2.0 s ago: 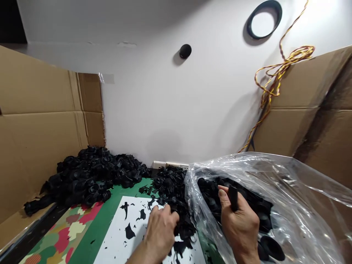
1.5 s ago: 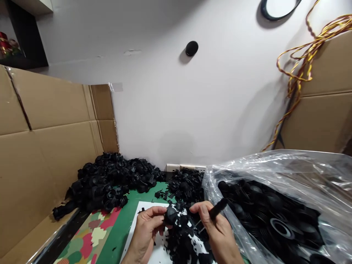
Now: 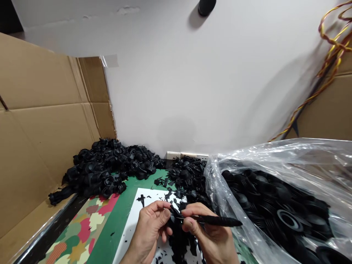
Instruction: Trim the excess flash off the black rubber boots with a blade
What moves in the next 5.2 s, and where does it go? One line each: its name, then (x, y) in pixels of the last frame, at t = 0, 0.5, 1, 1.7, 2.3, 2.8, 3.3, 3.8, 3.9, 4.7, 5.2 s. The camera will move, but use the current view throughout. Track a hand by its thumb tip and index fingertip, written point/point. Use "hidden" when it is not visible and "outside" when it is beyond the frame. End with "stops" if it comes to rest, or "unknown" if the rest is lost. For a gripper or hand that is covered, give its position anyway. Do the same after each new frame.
black-handled trimming knife: (211, 220) (208, 214) (223, 203) (204, 222) (219, 200) (187, 210) (187, 214) (217, 194) (206, 197) (191, 205) (210, 194)
black ribbed rubber boot: (174, 219) (179, 229) (171, 218) (172, 219) (171, 212) (171, 211) (171, 215) (177, 225) (173, 216) (178, 224) (178, 228)
left hand: (172, 208)/(171, 209) (182, 232)/(176, 217) (176, 219)/(170, 209) (180, 226)/(172, 211) (173, 213)/(169, 202) (168, 211)/(169, 200) (177, 210)/(171, 211) (180, 223)/(178, 220) (172, 211)/(171, 208) (179, 219)/(174, 217) (177, 219)/(177, 219)
right hand: (187, 217)/(184, 215) (193, 207)/(188, 212) (203, 197)/(199, 202) (182, 222)/(180, 223) (201, 196)/(198, 199) (183, 210)/(179, 212) (179, 213)/(180, 224) (204, 190)/(203, 198) (198, 194)/(196, 199) (182, 205)/(185, 217) (204, 189)/(201, 195)

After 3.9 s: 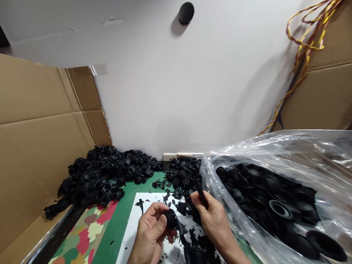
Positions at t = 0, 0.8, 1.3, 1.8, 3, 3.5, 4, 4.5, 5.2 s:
black-handled trimming knife: (202, 197) (187, 206) (205, 193) (189, 214) (185, 215) (186, 220) (185, 220) (183, 226) (169, 248)
black ribbed rubber boot: (170, 219) (175, 226) (175, 230) (164, 217) (172, 219) (167, 220) (170, 221) (167, 219) (166, 219)
left hand: (168, 213)/(168, 211) (175, 221)/(171, 220) (173, 221)/(174, 221) (162, 207)/(164, 199) (173, 212)/(169, 216) (167, 211)/(166, 215) (169, 211)/(167, 215) (165, 209)/(164, 215) (167, 213)/(164, 213)
right hand: (194, 194)/(193, 199) (179, 207)/(182, 219) (199, 189)/(197, 195) (175, 210)/(175, 216) (179, 210)/(180, 223) (175, 216)/(172, 217) (178, 209)/(177, 226) (177, 217)/(171, 219) (181, 223)/(169, 221)

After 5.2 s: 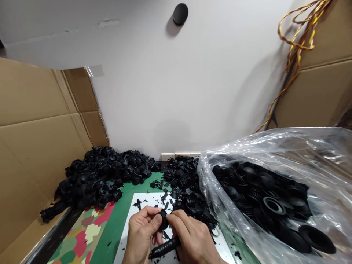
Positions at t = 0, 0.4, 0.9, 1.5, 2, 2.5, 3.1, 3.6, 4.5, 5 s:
black-handled trimming knife: (167, 247) (169, 237) (193, 204) (184, 215) (203, 199) (193, 208) (196, 207) (184, 217) (191, 209) (183, 216)
black ribbed rubber boot: (163, 219) (163, 222) (163, 224) (169, 224) (155, 211) (158, 212) (167, 219) (174, 227) (171, 224) (170, 230)
left hand: (164, 213)/(162, 213) (164, 212)/(163, 214) (161, 210)/(164, 215) (166, 209)/(173, 219) (150, 202)/(154, 206) (152, 203)/(160, 210) (163, 212)/(165, 210) (174, 218)/(174, 218) (169, 214)/(170, 213) (169, 221)/(169, 224)
right hand: (178, 222)/(166, 221) (175, 226)/(170, 230) (184, 198)/(184, 208) (175, 217)/(174, 223) (190, 196)/(189, 206) (186, 206)/(181, 200) (183, 207)/(181, 206) (177, 219)/(180, 225) (173, 216)/(176, 223) (174, 220)/(175, 229)

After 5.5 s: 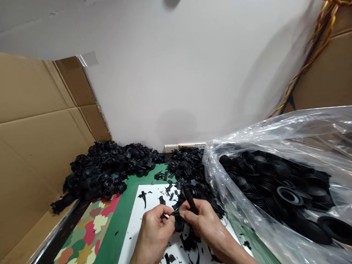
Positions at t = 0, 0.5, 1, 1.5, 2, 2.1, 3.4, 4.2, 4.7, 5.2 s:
black-handled trimming knife: (191, 202) (195, 196) (196, 196) (194, 196) (195, 198) (194, 197) (199, 192) (204, 188) (195, 193) (194, 195)
black ribbed rubber boot: (178, 219) (180, 214) (176, 210) (173, 210) (174, 210) stops
left hand: (173, 216)/(177, 219) (173, 211)/(178, 213) (178, 217)/(174, 204) (174, 209)/(173, 206) (175, 214)/(173, 207) (175, 213)/(172, 207) (175, 212)/(174, 208) (177, 214)/(173, 204) stops
right hand: (182, 212)/(183, 217) (183, 207)/(187, 214) (179, 199)/(182, 209) (177, 199)/(180, 211) (178, 200)/(181, 211) (177, 200)/(181, 212) (190, 202)/(186, 200) (191, 187)/(199, 206) (182, 192)/(183, 204) (180, 195)/(183, 205)

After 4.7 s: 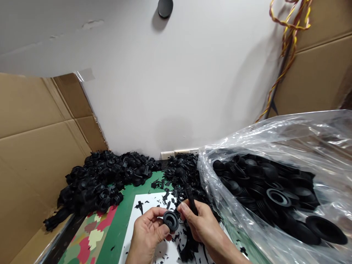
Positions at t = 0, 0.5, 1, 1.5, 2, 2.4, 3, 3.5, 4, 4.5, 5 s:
black-handled trimming knife: (191, 201) (191, 203) (190, 202) (187, 206) (188, 209) (200, 194) (209, 193) (181, 208) (182, 208) (184, 207) (184, 206)
left hand: (172, 223)/(169, 214) (174, 225)/(171, 214) (173, 225)/(170, 216) (177, 227)/(173, 218) (176, 226)/(174, 219) (176, 227)/(173, 216) (173, 226)/(168, 213) (172, 224)/(166, 211) (169, 214)/(166, 211) (167, 220)/(169, 224) (166, 218)/(169, 224)
right hand: (178, 201)/(181, 213) (176, 204)/(180, 214) (176, 204)/(179, 214) (176, 214)/(179, 217) (185, 218)/(181, 220) (188, 197)/(185, 197) (198, 188)/(190, 195) (173, 209)/(173, 225) (171, 211)/(174, 224) (174, 209)/(180, 224) (176, 211)/(182, 227)

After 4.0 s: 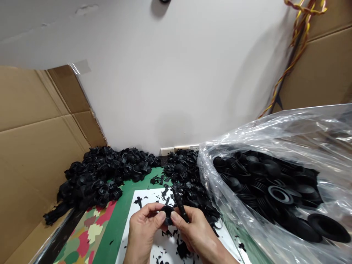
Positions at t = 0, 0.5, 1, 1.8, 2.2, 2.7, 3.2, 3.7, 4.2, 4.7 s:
black ribbed rubber boot: (168, 216) (171, 217) (171, 217) (172, 218) (167, 220) (168, 220) (172, 221) (174, 222) stops
left hand: (167, 211)/(164, 208) (165, 216)/(167, 221) (164, 214)/(167, 221) (165, 214)/(163, 216) (164, 213)/(161, 214) (163, 213)/(161, 213) (161, 220)/(170, 223) (163, 216)/(170, 227) (165, 218)/(173, 226) (164, 215)/(170, 226)
right hand: (169, 208)/(172, 220) (172, 206)/(178, 220) (174, 208)/(180, 224) (174, 213)/(177, 230) (170, 211)/(174, 225) (167, 211)/(171, 226) (170, 209)/(178, 222) (172, 211)/(178, 222) (173, 212)/(182, 223) (176, 208)/(184, 220)

